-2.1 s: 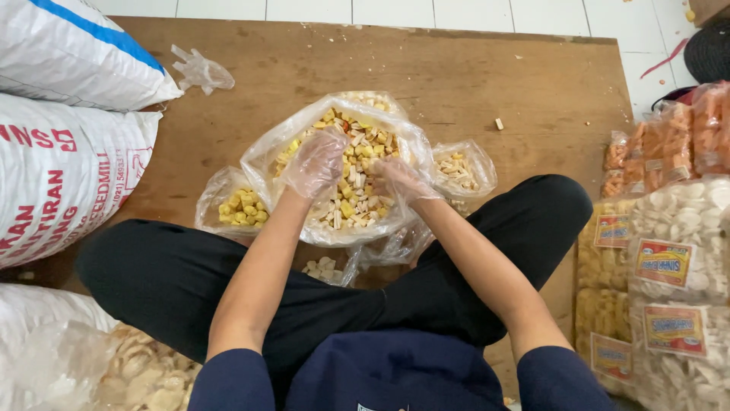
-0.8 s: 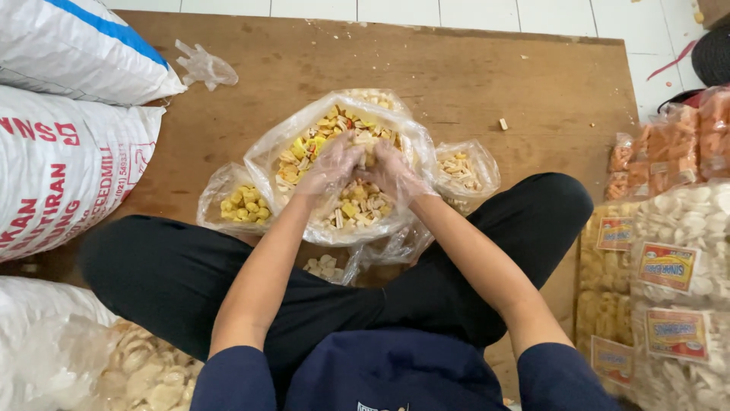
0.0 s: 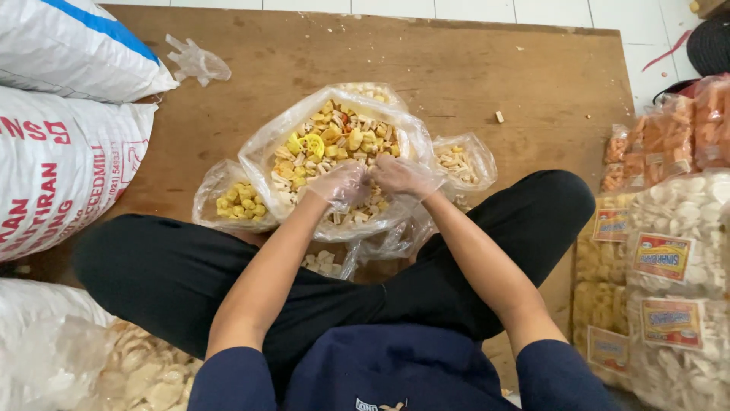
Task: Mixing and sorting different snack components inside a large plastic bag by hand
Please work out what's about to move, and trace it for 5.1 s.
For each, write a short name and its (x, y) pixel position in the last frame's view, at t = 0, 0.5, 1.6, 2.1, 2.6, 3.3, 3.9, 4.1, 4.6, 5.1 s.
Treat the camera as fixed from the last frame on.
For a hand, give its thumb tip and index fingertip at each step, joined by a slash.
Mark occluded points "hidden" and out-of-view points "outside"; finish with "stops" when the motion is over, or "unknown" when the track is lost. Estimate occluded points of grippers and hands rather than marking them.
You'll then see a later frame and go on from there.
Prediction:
pale flat cracker pieces: hidden hidden (332, 188) (306, 242) hidden hidden hidden hidden hidden hidden
left hand: (370, 198)/(362, 196) (382, 198)/(370, 193) (323, 195)/(315, 204) (300, 243)/(289, 243) (297, 252)/(287, 245) (325, 177)/(319, 181) (333, 173)/(335, 185) (331, 176)/(332, 185) (341, 173)/(342, 176) (355, 174)/(351, 172)
right hand: (370, 177)/(379, 181) (374, 164)/(380, 171) (334, 196)/(337, 195) (312, 249)/(311, 244) (308, 253)/(310, 248) (362, 168)/(362, 163) (340, 189)/(343, 181) (344, 187)/(345, 181) (345, 184)/(353, 182) (359, 176)/(366, 174)

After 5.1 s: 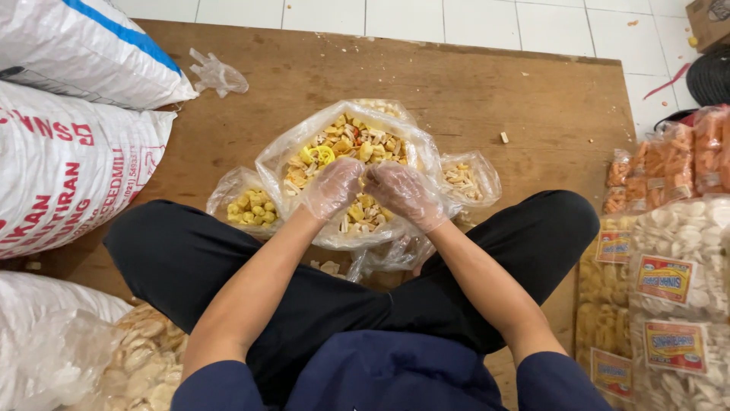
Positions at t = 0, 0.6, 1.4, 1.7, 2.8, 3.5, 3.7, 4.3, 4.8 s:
handful of pale stick crackers: (363, 179) (417, 159) (513, 145) hidden hidden hidden hidden hidden hidden
left hand: (362, 185)/(357, 183) (413, 171)/(409, 168) (497, 151)/(493, 155) (504, 148)/(503, 152) (355, 166)/(356, 177) (325, 163)/(313, 169) (321, 163)/(314, 172) (321, 164)/(319, 170) (325, 166)/(324, 171)
right hand: (366, 186)/(373, 185) (424, 165)/(428, 159) (520, 155)/(523, 152) (529, 149)/(533, 145) (368, 181)/(366, 172) (363, 190)/(372, 183) (363, 188)/(372, 185) (383, 166)/(390, 167) (363, 183)/(373, 183)

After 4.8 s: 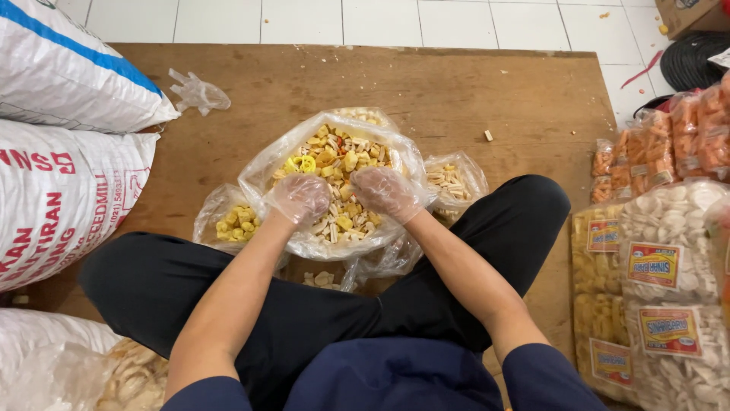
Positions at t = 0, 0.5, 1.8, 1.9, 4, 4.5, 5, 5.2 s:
handful of pale stick crackers: hidden (360, 176) (497, 141) hidden hidden hidden hidden hidden
handful of yellow puffed snacks: hidden hidden hidden hidden hidden hidden (330, 186) (314, 184)
left hand: (314, 179)/(314, 184) (342, 172)/(327, 176) (486, 145)/(481, 153) (491, 145)/(484, 149) (322, 181)/(316, 193) (306, 174)/(301, 184) (324, 187)/(315, 199) (295, 181)/(286, 187)
right hand: (353, 193)/(363, 193) (372, 182)/(370, 178) (496, 149)/(506, 141) (502, 148)/(511, 141) (351, 204)/(358, 201) (346, 202)/(356, 202) (329, 193)/(338, 187) (313, 195)/(317, 180)

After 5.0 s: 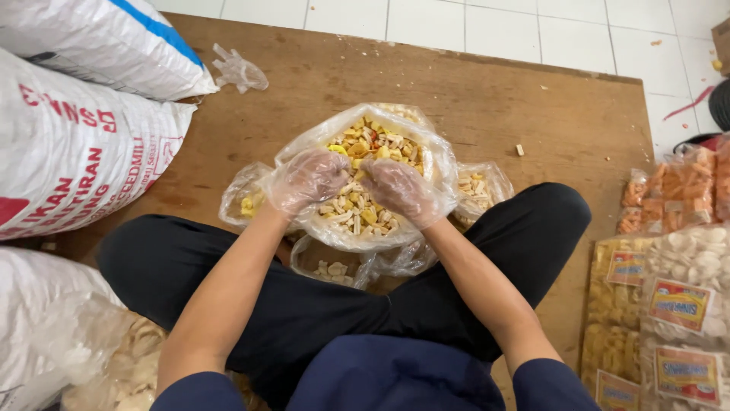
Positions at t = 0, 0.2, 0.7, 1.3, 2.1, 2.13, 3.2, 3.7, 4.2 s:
handful of yellow puffed snacks: (358, 175) (344, 171) (273, 170) hidden hidden hidden hidden hidden hidden
left hand: (353, 175)/(342, 185) (327, 165)/(316, 170) (252, 153)/(241, 157) (225, 134)/(214, 142) (324, 132)/(311, 144) (331, 134)/(315, 145) (365, 174)/(362, 182) (361, 168)/(360, 166) (356, 149)/(349, 149)
right hand: (356, 182)/(365, 178) (341, 181)/(347, 168) (270, 180)/(275, 163) (244, 174)/(249, 157) (383, 149)/(385, 139) (383, 150)/(384, 140) (379, 172)/(380, 179) (382, 174)/(388, 177) (388, 167)/(383, 156)

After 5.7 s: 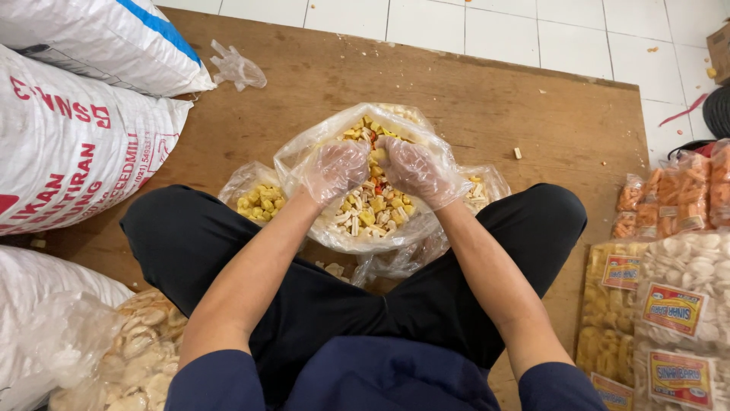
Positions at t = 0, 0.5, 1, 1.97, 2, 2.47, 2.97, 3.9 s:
handful of yellow puffed snacks: (375, 154) (373, 153) (337, 158) hidden hidden hidden hidden hidden
left hand: (355, 148)/(348, 148) (356, 150)/(347, 149) (309, 167)/(298, 167) (237, 162)/(221, 167) (237, 162)/(221, 167) (280, 144)/(263, 152) (311, 160)/(294, 154) (331, 152)/(314, 157)
right hand: (380, 159)/(374, 148) (378, 155)/(375, 144) (337, 167)/(338, 153) (247, 186)/(235, 167) (248, 183)/(237, 165) (332, 150)/(333, 138) (366, 161)/(364, 143) (364, 204)/(359, 181)

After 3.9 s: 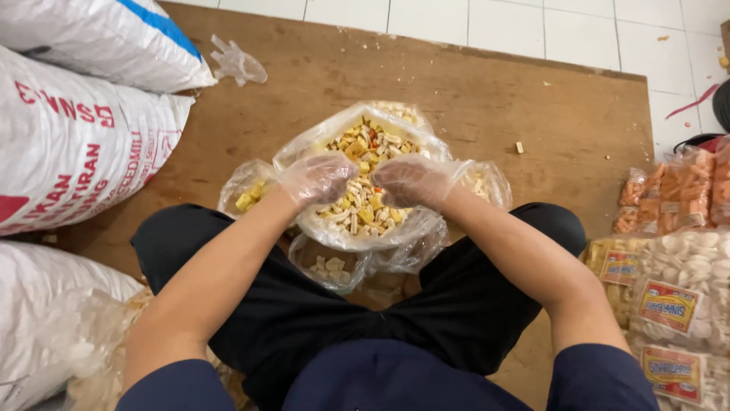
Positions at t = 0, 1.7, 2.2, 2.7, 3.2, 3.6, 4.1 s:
handful of yellow puffed snacks: hidden hidden (285, 191) (240, 187) (238, 186) hidden hidden
left hand: (345, 153)/(328, 158) (297, 173)/(295, 174) (227, 190)/(227, 174) (208, 181)/(211, 177) (199, 161)/(209, 173) (213, 162)/(217, 167) (281, 187)/(283, 184)
right hand: (376, 204)/(372, 181) (377, 202)/(382, 203) (292, 199)/(292, 186) (243, 196)/(240, 177) (242, 196)/(246, 178) (251, 186)/(246, 169) (328, 170)/(327, 155)

